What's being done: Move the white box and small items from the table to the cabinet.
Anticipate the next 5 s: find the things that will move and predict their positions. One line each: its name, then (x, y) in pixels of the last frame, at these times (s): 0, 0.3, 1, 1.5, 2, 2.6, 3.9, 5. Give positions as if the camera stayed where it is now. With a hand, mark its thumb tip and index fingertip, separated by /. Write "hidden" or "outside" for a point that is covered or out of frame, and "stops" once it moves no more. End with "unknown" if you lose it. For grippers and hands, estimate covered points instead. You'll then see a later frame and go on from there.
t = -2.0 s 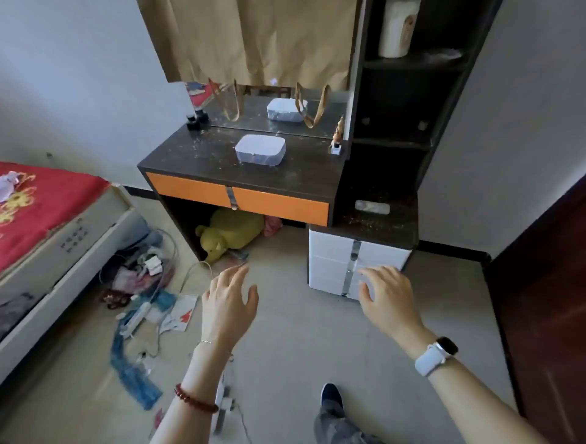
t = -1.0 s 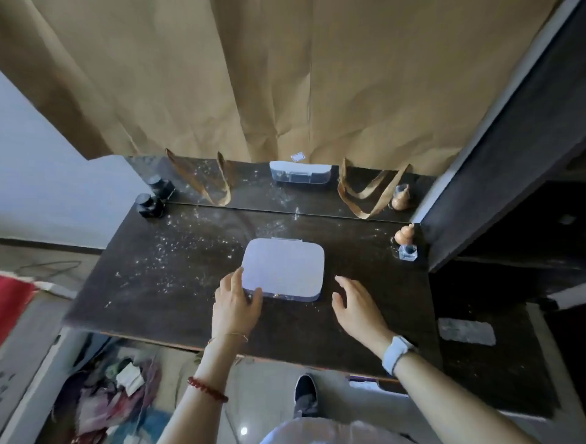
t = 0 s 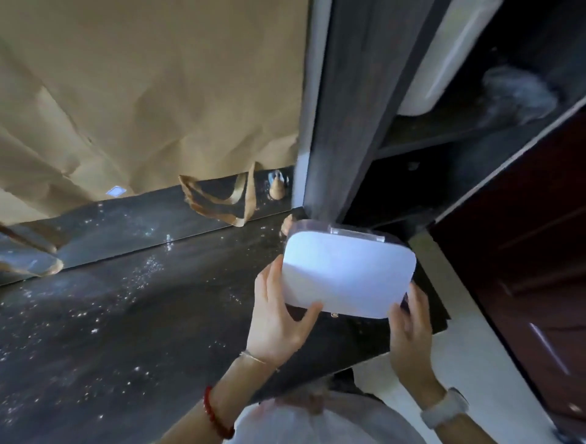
white lidded box: (348, 273) (428, 229) (401, 183) (403, 189) stops
small orange gourd ornament: (287, 225) (287, 225) (287, 225) (287, 225) (287, 225) (293, 230) (404, 181) (404, 181)
small clear glass bottle: (300, 241) (300, 241) (300, 241) (300, 241) (296, 247) (363, 280) (422, 177) (422, 177)
flat translucent plastic case: (375, 286) (375, 286) (375, 286) (375, 286) (375, 286) (375, 286) (375, 286) (362, 278)
left hand: (325, 301)/(287, 251) (416, 261)/(371, 216) (385, 216)/(350, 194) (333, 295)/(321, 276) (254, 284)/(243, 268) (298, 235)/(290, 224) (411, 263)/(393, 229) (351, 313)/(328, 292)
right hand: (391, 301)/(391, 268) (472, 235)/(468, 214) (422, 198)/(436, 171) (391, 279)/(381, 261) (305, 261)/(296, 243) (352, 290)/(360, 265) (402, 307)/(397, 285) (366, 308)/(378, 294)

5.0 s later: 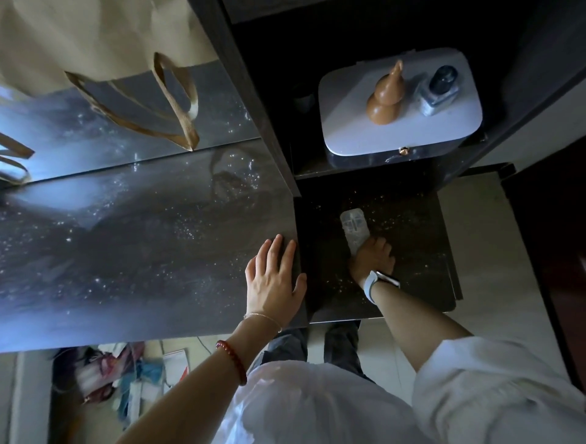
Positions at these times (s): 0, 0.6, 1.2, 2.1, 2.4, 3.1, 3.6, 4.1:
flat translucent plastic case: (356, 232) (357, 176) (339, 102) stops
black ink bottle: outside outside outside outside outside (9, 241) (241, 227) (344, 142)
left hand: (304, 272)/(290, 244) (304, 276)/(291, 246) (299, 270)/(292, 234) outside outside (8, 241)/outside (250, 248)/(227, 207) (374, 159)/(328, 109)
right hand: (349, 267)/(370, 254) (361, 213)/(392, 167) (341, 198)/(351, 170) (72, 255)/(104, 233) (61, 244)/(109, 233) (71, 253)/(87, 234) (309, 273)/(306, 247) (420, 176)/(445, 115)

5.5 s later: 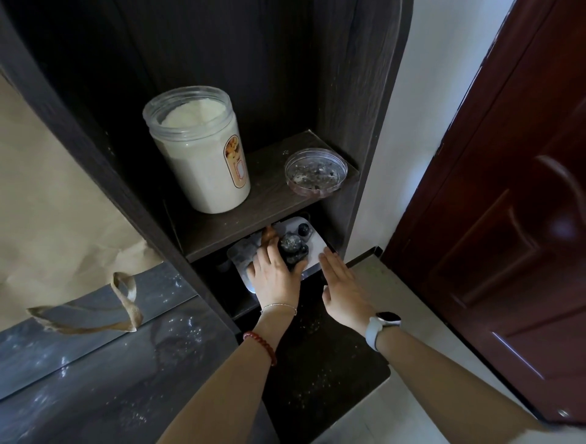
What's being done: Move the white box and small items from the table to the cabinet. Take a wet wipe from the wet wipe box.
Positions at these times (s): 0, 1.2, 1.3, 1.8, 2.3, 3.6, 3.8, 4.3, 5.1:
left hand: (311, 276)/(280, 251) outside outside outside outside outside outside outside outside
right hand: (325, 283)/(322, 250) outside outside unknown

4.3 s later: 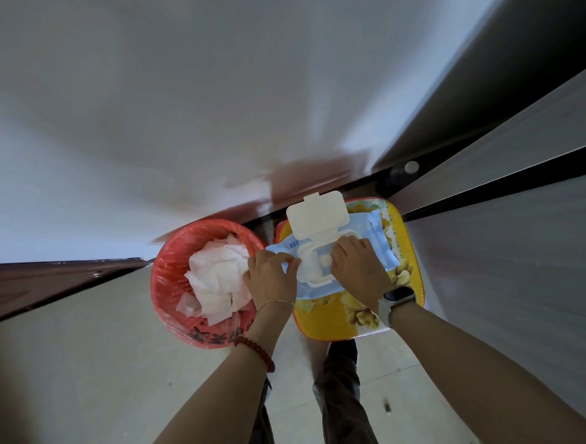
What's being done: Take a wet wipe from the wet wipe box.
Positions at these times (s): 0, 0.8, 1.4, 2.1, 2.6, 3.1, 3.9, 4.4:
left hand: (294, 256)/(290, 258) (294, 256)/(289, 256) (294, 256)/(290, 257) (294, 257)/(290, 259) (301, 259)/(281, 248) unknown
right hand: (340, 250)/(335, 255) (340, 253)/(339, 255) (343, 246)/(340, 253) (335, 267)/(338, 258) (401, 222)/(401, 250) unknown

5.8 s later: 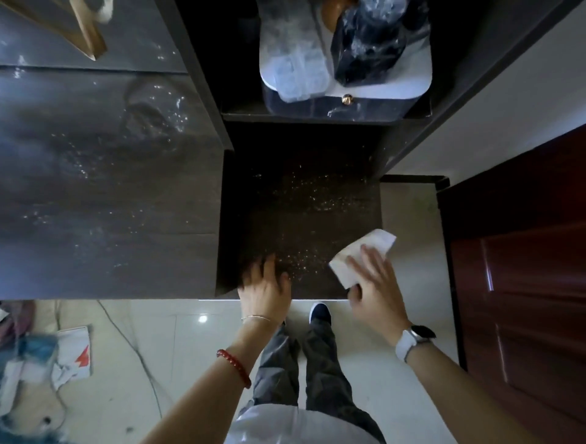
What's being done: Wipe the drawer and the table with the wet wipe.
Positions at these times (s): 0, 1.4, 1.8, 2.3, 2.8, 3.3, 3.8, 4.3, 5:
white wet wipe: (361, 257) (312, 204) (322, 193) (358, 153) (310, 175) (294, 194) (269, 155) (268, 184) (258, 231)
left hand: (282, 273)/(269, 252) (273, 242)/(251, 228) (279, 242)/(250, 225) (280, 243)/(251, 226) (280, 242)/(251, 225) (280, 243)/(252, 226) (276, 242)/(251, 226) (268, 267)/(252, 250) (252, 305)/(247, 290)
right hand: (356, 282)/(350, 261) (296, 227)/(300, 201) (305, 209)/(310, 180) (331, 159)/(351, 143) (304, 193)/(298, 173) (304, 217)/(284, 207) (260, 180)/(255, 164) (262, 212)/(248, 192) (266, 262)/(246, 245)

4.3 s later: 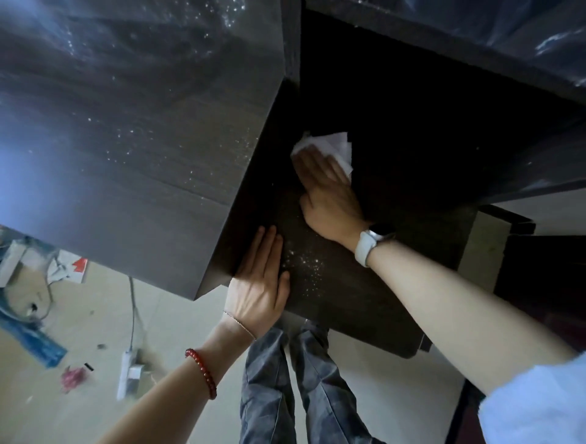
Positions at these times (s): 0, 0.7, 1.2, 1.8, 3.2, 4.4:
white wet wipe: (325, 156) (290, 215) (312, 169) (273, 277) (448, 246) (476, 220)
left hand: (285, 266)/(273, 235) (248, 308)/(250, 282) (247, 313)/(252, 282) (230, 310)/(224, 282) (331, 295)/(331, 259) (389, 277)/(382, 232)
right hand: (303, 192)/(295, 158) (285, 259)/(267, 226) (287, 206)/(286, 170) (261, 327)/(245, 291) (417, 261)/(429, 225) (448, 240)/(484, 209)

